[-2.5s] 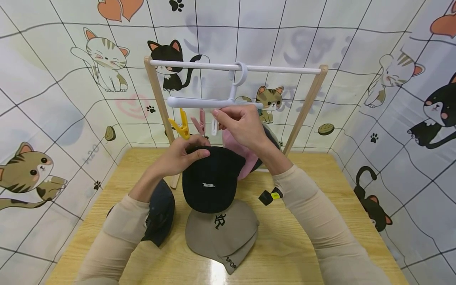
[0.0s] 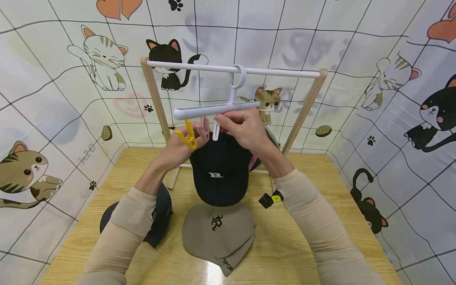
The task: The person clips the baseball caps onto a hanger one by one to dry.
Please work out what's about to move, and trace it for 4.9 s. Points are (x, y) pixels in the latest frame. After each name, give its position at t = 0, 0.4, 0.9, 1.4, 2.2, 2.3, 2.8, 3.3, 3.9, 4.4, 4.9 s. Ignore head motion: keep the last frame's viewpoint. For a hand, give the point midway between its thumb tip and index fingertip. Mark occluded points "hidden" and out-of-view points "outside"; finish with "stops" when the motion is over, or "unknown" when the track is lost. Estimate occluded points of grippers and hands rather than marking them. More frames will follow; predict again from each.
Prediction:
black baseball cap: (220, 170) (217, 172) (215, 171) (217, 165) (217, 157) (217, 158) (218, 157) (219, 156) stops
white multi-clip hanger: (217, 108) (217, 109) (216, 108) (215, 106) (213, 102) (212, 103) stops
white clothes clip: (216, 131) (216, 131) (214, 131) (214, 127) (211, 123) (211, 123) (209, 122) (207, 118) stops
left hand: (210, 138) (211, 133) (210, 133) (210, 132) (209, 127) (208, 128) (204, 130) (202, 131) (199, 155) (229, 184) (251, 211)
right hand: (220, 119) (220, 120) (218, 120) (217, 119) (214, 118) (214, 119) (214, 120) (214, 123) (222, 125) (232, 132) (243, 138)

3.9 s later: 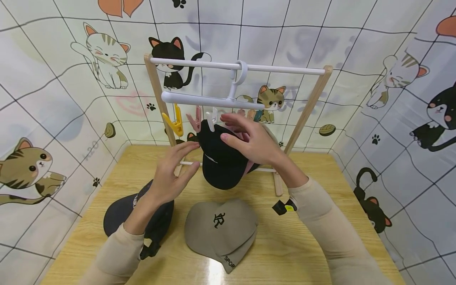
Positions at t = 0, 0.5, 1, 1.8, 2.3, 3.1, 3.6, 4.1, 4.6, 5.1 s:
beige baseball cap with black logo: (221, 232) (221, 232) (221, 232) (223, 238) (222, 238) (219, 243) (222, 241) (223, 228) (216, 221) (206, 219)
left hand: (201, 156) (231, 186) (253, 212) (263, 226) (259, 230) (251, 228) (236, 220) (224, 212) (218, 206) (211, 199)
right hand: (225, 126) (236, 133) (246, 139) (258, 149) (261, 154) (261, 157) (255, 157) (240, 152) (226, 145) (211, 138)

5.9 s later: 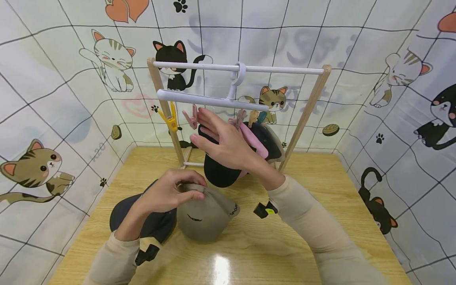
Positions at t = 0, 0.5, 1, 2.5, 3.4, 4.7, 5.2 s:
beige baseball cap with black logo: (204, 212) (202, 206) (201, 204) (198, 198) (205, 189) (211, 178) (213, 178)
pink clothes clip: (192, 118) (190, 118) (190, 118) (192, 124) (195, 130) (199, 133) (200, 134)
left hand: (207, 194) (203, 186) (203, 182) (202, 175) (196, 163) (196, 151) (197, 149)
right hand: (198, 122) (192, 119) (190, 116) (193, 115) (196, 120) (201, 123) (202, 123)

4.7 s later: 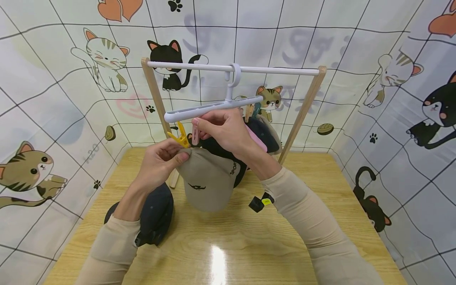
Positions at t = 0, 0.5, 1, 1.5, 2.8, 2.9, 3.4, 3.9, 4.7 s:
beige baseball cap with black logo: (208, 179) (210, 178) (211, 176) (213, 175) (212, 177) (212, 177) (213, 174) (209, 171) (207, 167)
left hand: (192, 152) (193, 150) (193, 149) (192, 146) (194, 142) (194, 142) (194, 143) (192, 142) (189, 140)

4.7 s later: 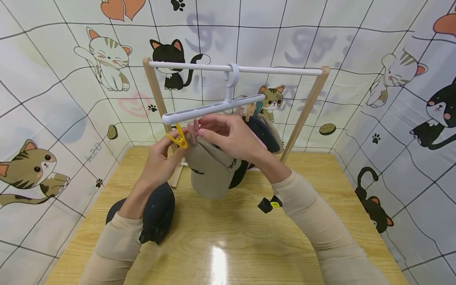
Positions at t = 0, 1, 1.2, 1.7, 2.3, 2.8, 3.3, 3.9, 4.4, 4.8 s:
beige baseball cap with black logo: (210, 166) (183, 153) stops
navy baseball cap with white lettering: (155, 214) (155, 214) (155, 214) (155, 214) (155, 214) (147, 218) (147, 219) (145, 217) (140, 216) (139, 214)
pink clothes clip: (194, 133) (177, 105) stops
left hand: (191, 140) (187, 142) (180, 144) (175, 157) (181, 180) (182, 192) (179, 197) (175, 198) (170, 192) (171, 188)
right hand: (201, 128) (202, 136) (203, 136) (205, 137) (199, 140) (188, 139) (179, 135) (172, 124) (169, 118) (167, 115)

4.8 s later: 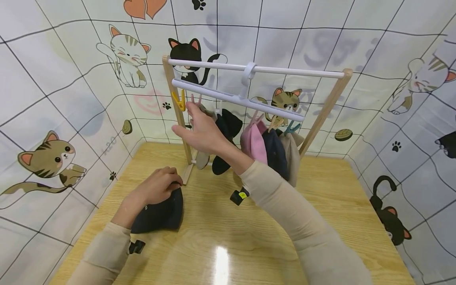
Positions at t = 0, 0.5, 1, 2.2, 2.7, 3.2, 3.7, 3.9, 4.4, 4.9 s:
navy baseball cap with white lettering: (158, 211) (164, 207) (171, 204) (176, 207) (177, 212) (183, 212) (191, 206) (195, 201) (199, 196) (206, 184)
yellow clothes clip: (180, 101) (180, 101) (177, 100) (170, 106) (172, 109) (175, 116) (180, 126) (181, 127) (186, 131) (190, 134)
left hand: (183, 186) (185, 180) (185, 178) (185, 177) (184, 181) (186, 183) (186, 184) (184, 185) (188, 173) (191, 163)
right hand: (183, 113) (180, 106) (179, 102) (168, 102) (170, 106) (173, 114) (178, 123) (179, 125) (184, 128) (188, 127)

